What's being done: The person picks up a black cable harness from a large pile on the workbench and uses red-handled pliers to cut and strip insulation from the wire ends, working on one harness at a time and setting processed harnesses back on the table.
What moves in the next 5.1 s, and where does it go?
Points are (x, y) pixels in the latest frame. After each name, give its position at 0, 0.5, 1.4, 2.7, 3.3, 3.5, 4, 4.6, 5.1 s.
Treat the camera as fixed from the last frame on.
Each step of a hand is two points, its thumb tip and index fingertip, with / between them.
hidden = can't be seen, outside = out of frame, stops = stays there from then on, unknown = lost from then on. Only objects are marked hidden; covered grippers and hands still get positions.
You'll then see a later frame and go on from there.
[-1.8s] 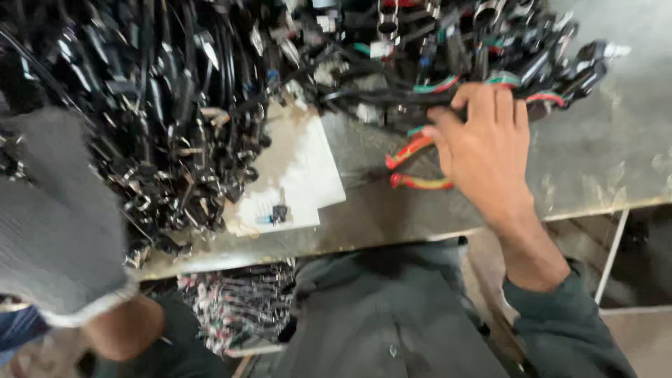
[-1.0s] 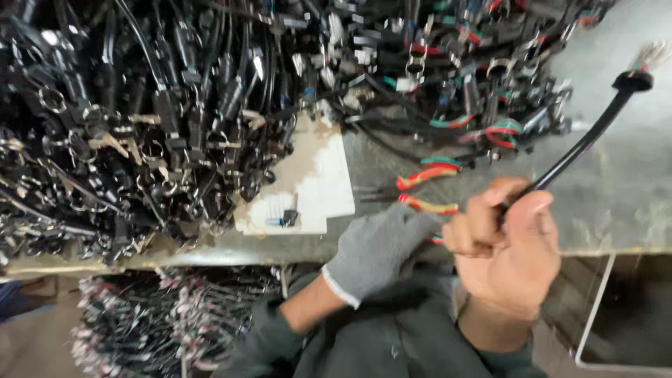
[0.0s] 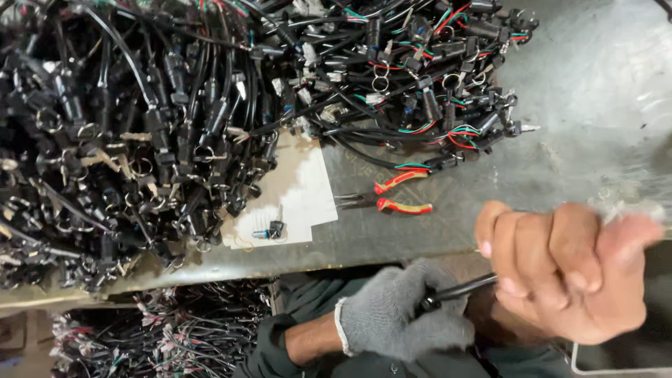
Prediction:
black cable harness with ignition switch: (467, 288) (383, 193) (315, 201) (336, 159) (356, 167) (382, 176) (384, 176) (397, 192) (391, 186)
red and yellow handled pliers: (382, 196) (382, 196) (382, 196) (382, 196) (394, 194) (433, 200) (383, 214) (387, 221) (379, 224)
left hand: (454, 333)/(446, 296) (364, 241)/(390, 243) (364, 225)/(344, 170) (362, 212)/(372, 198) (343, 205)/(352, 195) (342, 208)/(364, 195) (331, 213)/(338, 178) (361, 238)/(346, 191) (333, 234)/(344, 191)
right hand: (647, 213)/(566, 287) (437, 158)/(409, 154) (382, 232)/(376, 204) (367, 223)/(377, 199) (385, 218)/(398, 192) (388, 223)/(391, 212) (378, 218)/(379, 200) (368, 225)/(384, 213) (366, 234)/(381, 221)

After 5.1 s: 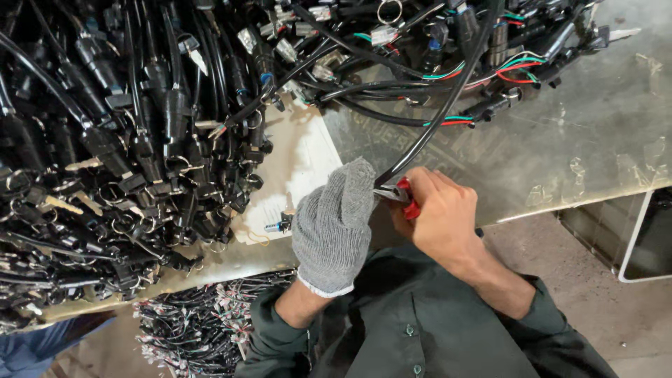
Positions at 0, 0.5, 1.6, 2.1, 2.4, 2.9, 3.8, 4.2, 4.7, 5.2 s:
black cable harness with ignition switch: (418, 148) (440, 197) hidden hidden hidden hidden hidden hidden hidden hidden
black cable harness with ignition switch: (416, 123) (416, 123) (416, 122) (369, 179) (380, 209) (393, 169) (342, 218) (435, 138) (438, 119) (438, 119)
red and yellow handled pliers: (407, 198) (412, 200) (394, 166) stops
left hand: (355, 213)/(360, 168) (393, 248)/(391, 178) unknown
right hand: (392, 203)/(409, 188) (380, 199)/(395, 184) (430, 137)/(438, 114) (420, 194)/(409, 182) (389, 197)/(368, 217) (387, 184)/(402, 223) (377, 242)/(387, 225) (389, 268)/(474, 183) (358, 251)/(348, 219) (346, 243)/(334, 224)

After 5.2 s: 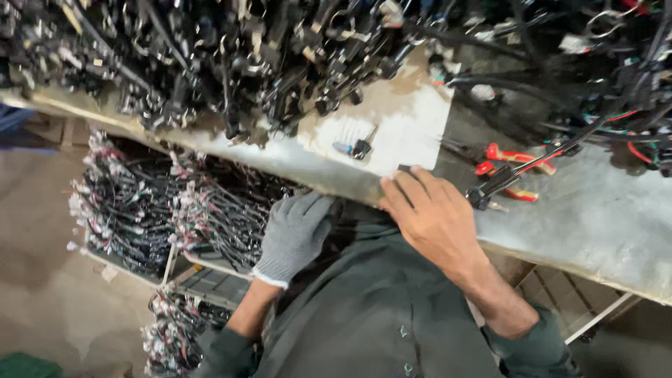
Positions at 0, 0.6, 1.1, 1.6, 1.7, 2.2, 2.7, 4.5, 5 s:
black cable harness with ignition switch: (572, 142) (572, 142) (572, 142) (572, 142) (572, 142) (572, 142) (572, 142) (572, 142) (552, 145)
stained white paper sheet: (368, 126) (368, 126) (361, 129) (361, 134) (357, 132) (351, 179) outside hidden hidden
left hand: (326, 221)/(329, 199) (317, 170)/(327, 146) (315, 168)/(325, 144) (314, 167)/(325, 141) (315, 166)/(325, 141) (320, 155)/(318, 147) (343, 214)/(352, 172) (393, 190)/(385, 141) (371, 215)/(368, 168)
right hand: (385, 204)/(389, 181) (364, 212)/(366, 203) (339, 209)/(359, 166) (334, 202)/(361, 149) (328, 200)/(358, 144) (351, 244)/(349, 243) outside outside (528, 167)/(549, 165)

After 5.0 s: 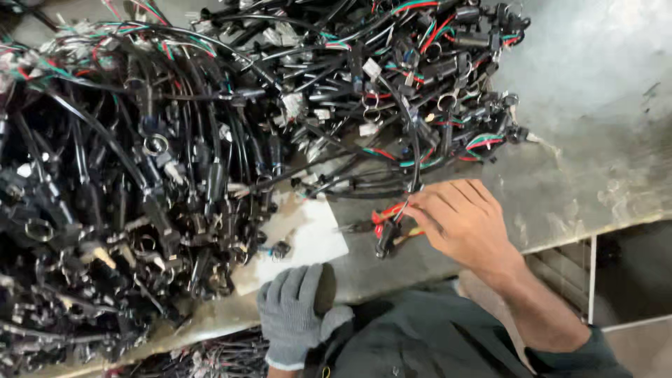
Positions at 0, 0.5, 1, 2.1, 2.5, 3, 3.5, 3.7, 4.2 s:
black cable harness with ignition switch: (415, 184) (393, 173) (313, 282) (312, 248) (320, 258) (316, 246) (312, 248) (298, 250) (311, 201)
left hand: (336, 310)/(309, 275) (357, 216)/(334, 167) (299, 294)/(327, 278) (348, 252)/(338, 237) (372, 259)/(347, 217) (376, 260)/(351, 202) (366, 257)/(364, 236) (360, 259)/(356, 244) (362, 242)/(341, 200)
right hand: (411, 208)/(422, 199) (401, 226)/(403, 226) (374, 278)/(380, 244) (369, 261)/(370, 236) (396, 245)/(383, 219) (392, 246)/(379, 221) (383, 252)/(375, 222) (369, 253)/(365, 231) (378, 241)/(372, 218)

